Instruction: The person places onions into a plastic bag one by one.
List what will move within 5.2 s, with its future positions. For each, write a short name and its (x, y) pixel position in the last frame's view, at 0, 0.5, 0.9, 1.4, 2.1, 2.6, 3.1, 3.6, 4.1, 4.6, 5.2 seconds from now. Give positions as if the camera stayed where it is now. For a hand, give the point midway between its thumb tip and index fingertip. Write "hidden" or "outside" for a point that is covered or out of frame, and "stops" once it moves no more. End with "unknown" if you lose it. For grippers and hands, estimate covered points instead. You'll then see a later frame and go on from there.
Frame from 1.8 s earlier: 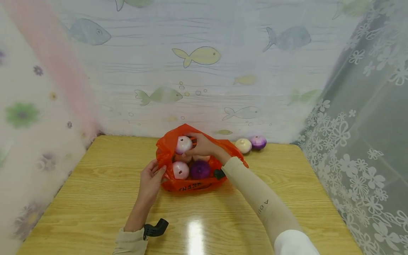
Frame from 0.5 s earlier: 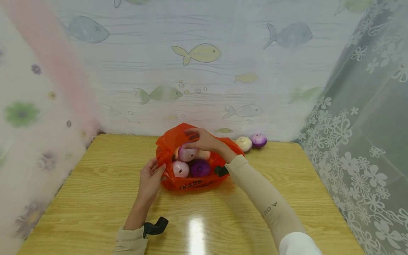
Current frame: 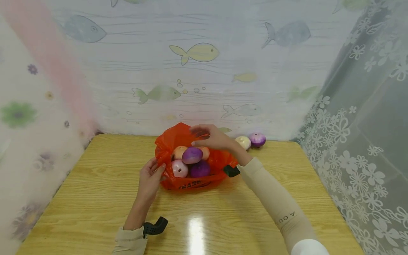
purple onion: (257, 140) (257, 140) (257, 140) (257, 140) (258, 139) (258, 139) (257, 139) (257, 136) (254, 134) (244, 129) (204, 144)
right hand: (190, 137) (214, 127) (242, 127) (262, 136) (258, 136) (258, 137) (258, 137) (258, 135) (255, 132) (245, 128) (204, 142)

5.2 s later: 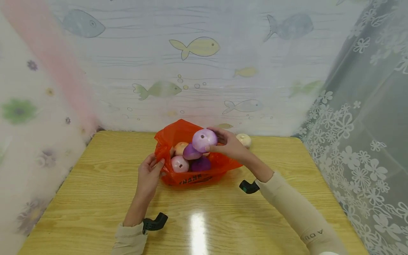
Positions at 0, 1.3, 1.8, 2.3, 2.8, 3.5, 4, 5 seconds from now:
purple onion: (205, 140) (183, 135) (181, 134) (180, 136) (179, 144) stops
right hand: (205, 138) (179, 133) (177, 133) (176, 134) (177, 134) (184, 135) (208, 121) (247, 136)

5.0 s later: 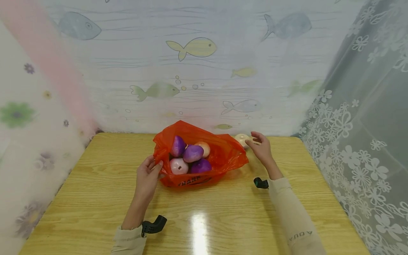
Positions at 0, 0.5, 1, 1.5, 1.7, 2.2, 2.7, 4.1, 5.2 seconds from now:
white onion: (242, 141) (243, 140) (243, 140) (242, 141) (244, 141) (245, 138) (245, 127) (205, 138) (206, 135)
right hand: (246, 137) (246, 139) (243, 140) (243, 140) (243, 141) (245, 138) (243, 126) (204, 135) (204, 133)

